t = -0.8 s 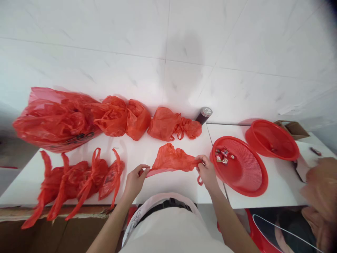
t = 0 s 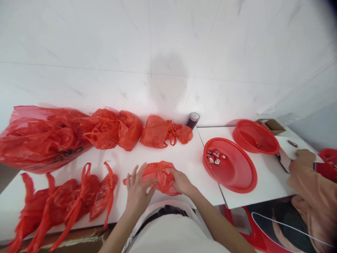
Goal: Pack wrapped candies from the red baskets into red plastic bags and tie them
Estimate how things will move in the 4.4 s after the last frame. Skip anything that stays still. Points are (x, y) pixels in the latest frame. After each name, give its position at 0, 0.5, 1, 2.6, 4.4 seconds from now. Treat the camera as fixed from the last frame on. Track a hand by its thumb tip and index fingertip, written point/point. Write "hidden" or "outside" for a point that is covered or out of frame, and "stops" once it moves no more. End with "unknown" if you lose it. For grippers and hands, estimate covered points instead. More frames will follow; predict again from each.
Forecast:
open red plastic bag: (160, 176) (168, 155) hidden (180, 165) (182, 173)
handful of wrapped candies: (214, 157) (214, 157) (214, 155) (194, 169) (194, 183)
left hand: (151, 182)/(153, 179) (136, 165)/(142, 161) unknown
right hand: (172, 181)/(165, 170) (200, 166)/(196, 150) (216, 153)/(222, 146) (191, 161)/(188, 163) (189, 168)/(186, 171)

